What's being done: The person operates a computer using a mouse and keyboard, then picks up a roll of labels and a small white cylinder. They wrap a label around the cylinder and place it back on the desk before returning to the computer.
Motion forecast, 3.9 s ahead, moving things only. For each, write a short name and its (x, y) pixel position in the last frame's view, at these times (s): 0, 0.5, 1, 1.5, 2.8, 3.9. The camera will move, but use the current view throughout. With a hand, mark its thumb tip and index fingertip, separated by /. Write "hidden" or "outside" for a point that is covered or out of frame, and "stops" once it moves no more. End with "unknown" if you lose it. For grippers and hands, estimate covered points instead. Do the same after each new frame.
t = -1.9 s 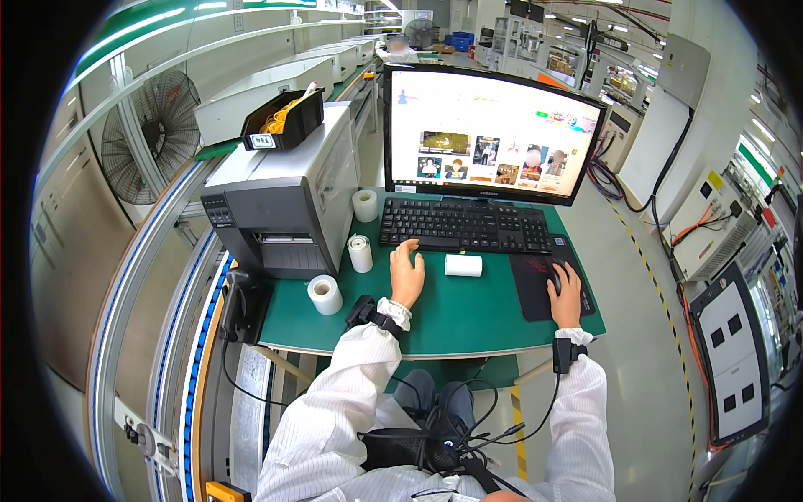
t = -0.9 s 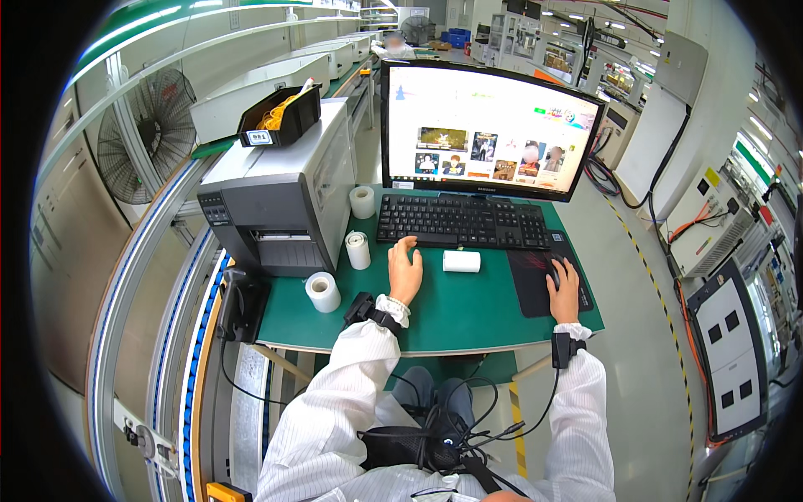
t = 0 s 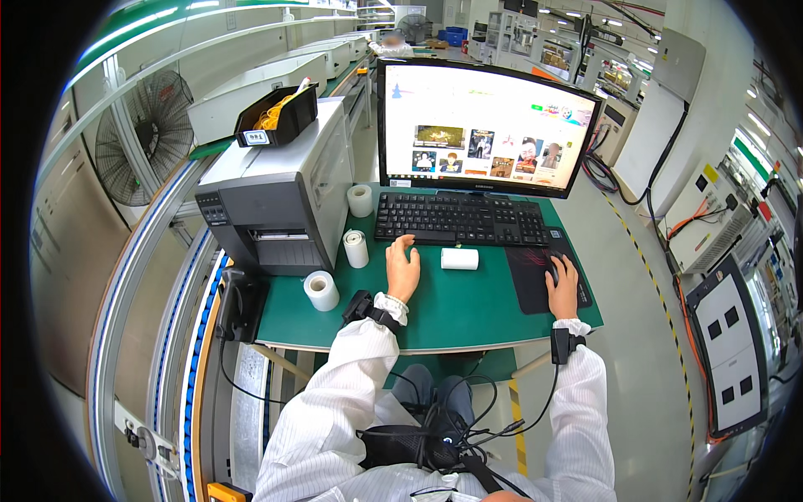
right hand: (549, 274)/(554, 258) (548, 274)/(555, 257) (548, 277)/(558, 253) (518, 249)/(528, 237) (515, 242)/(532, 232) (548, 279)/(563, 258)

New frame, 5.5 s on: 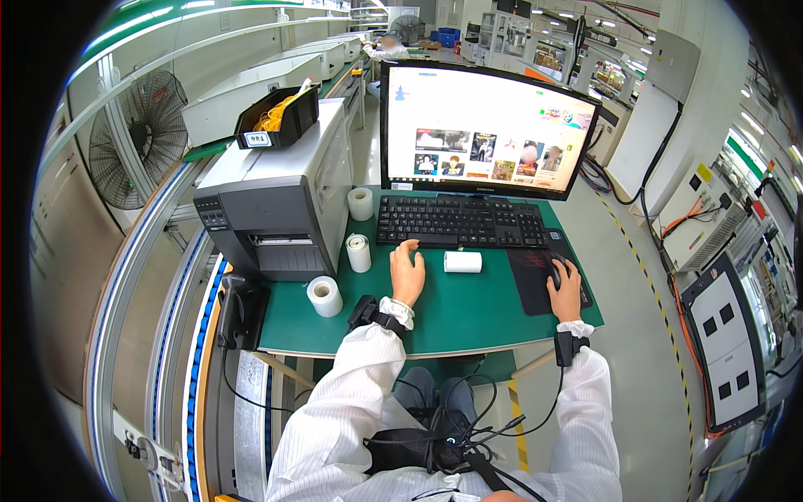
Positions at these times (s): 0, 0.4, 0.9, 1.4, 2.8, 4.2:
left hand: (418, 256)/(414, 244) (411, 251)/(410, 239) outside outside (564, 352)/(559, 345) (427, 268)/(428, 263)

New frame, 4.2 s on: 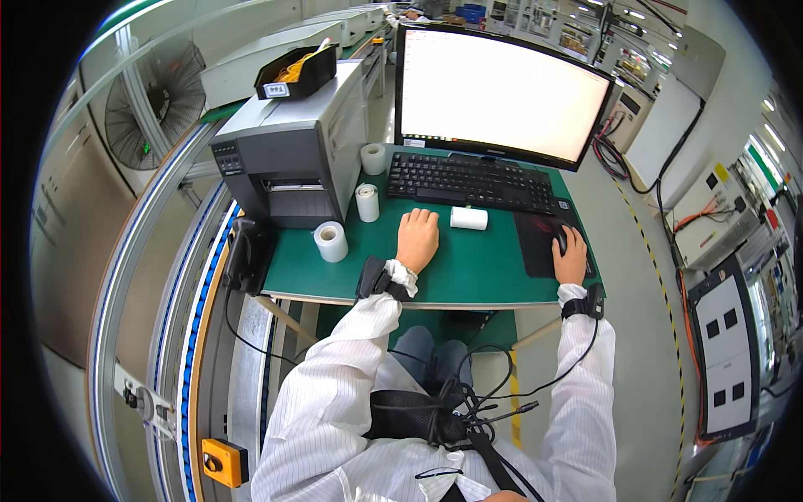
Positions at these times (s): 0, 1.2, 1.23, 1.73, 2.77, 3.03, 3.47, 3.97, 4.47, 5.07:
left hand: (434, 225)/(435, 220) (430, 217)/(436, 216) (427, 217)/(433, 216) (418, 215)/(424, 214) (432, 236)/(433, 225) (420, 228)/(420, 214) (414, 227)/(415, 215) (428, 205)/(429, 192) (425, 187)/(419, 173) (426, 191)/(413, 176)

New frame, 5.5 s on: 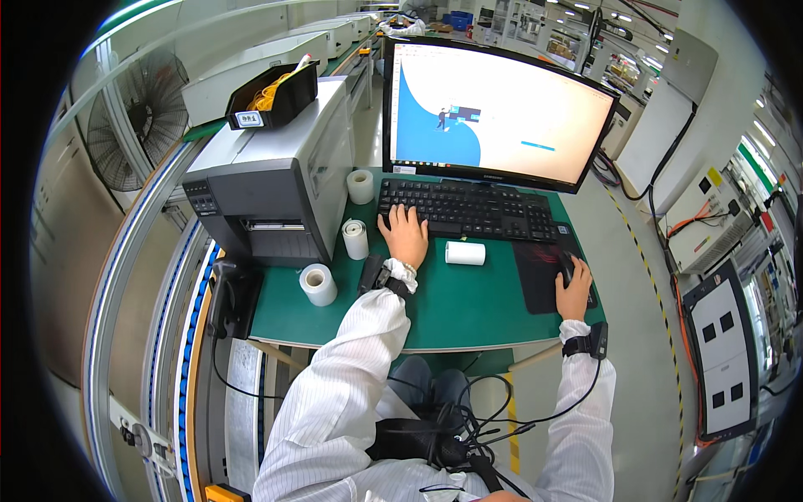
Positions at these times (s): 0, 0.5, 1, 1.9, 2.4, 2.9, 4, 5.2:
small white label roll: (465, 254) (465, 254) (465, 254) (491, 256) stops
left hand: (423, 222)/(411, 209) (422, 217)/(412, 202) (426, 219)/(414, 202) (479, 211)/(466, 190) (417, 215)/(396, 197) (439, 214)/(425, 196) (445, 224)/(436, 209) (436, 223)/(424, 206)

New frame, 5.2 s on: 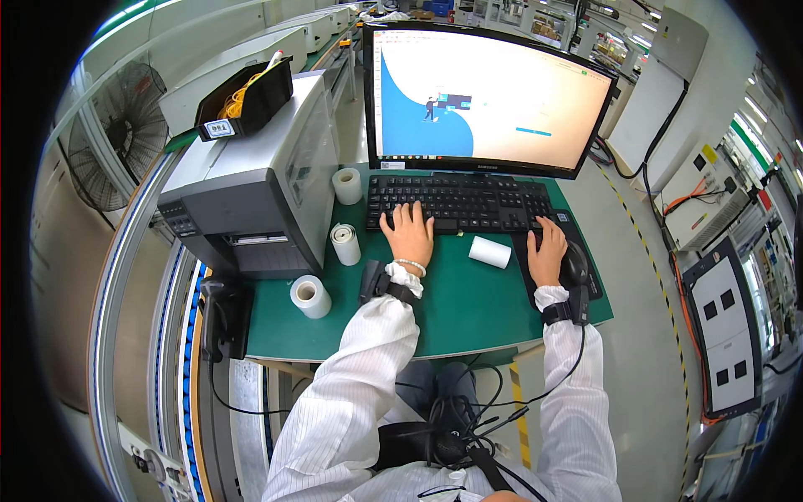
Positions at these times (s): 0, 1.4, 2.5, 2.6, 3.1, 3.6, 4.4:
right hand: (532, 233)/(540, 220) (526, 221)/(546, 211) (564, 267)/(577, 248) (564, 267)/(576, 247) (563, 267)/(570, 249) (562, 267)/(569, 249) (562, 263)/(573, 243)

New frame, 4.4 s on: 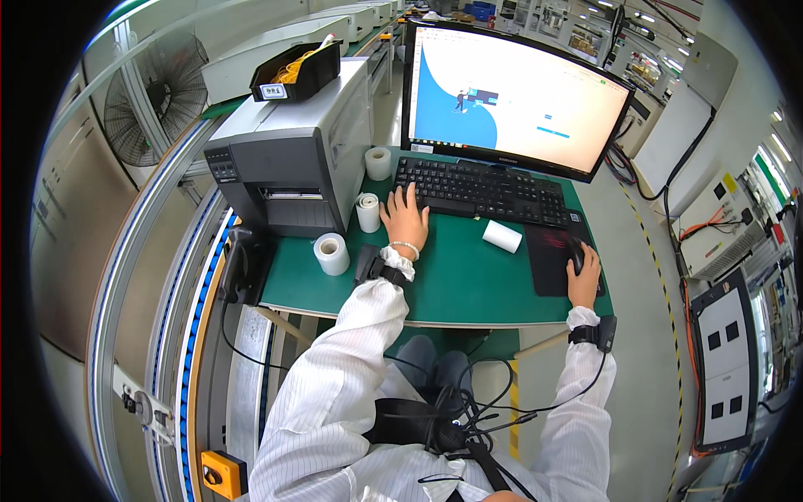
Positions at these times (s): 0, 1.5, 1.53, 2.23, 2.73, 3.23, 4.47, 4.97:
left hand: (426, 209)/(412, 184) (440, 207)/(424, 187) (440, 207)/(425, 186) (450, 212)/(435, 188) unknown

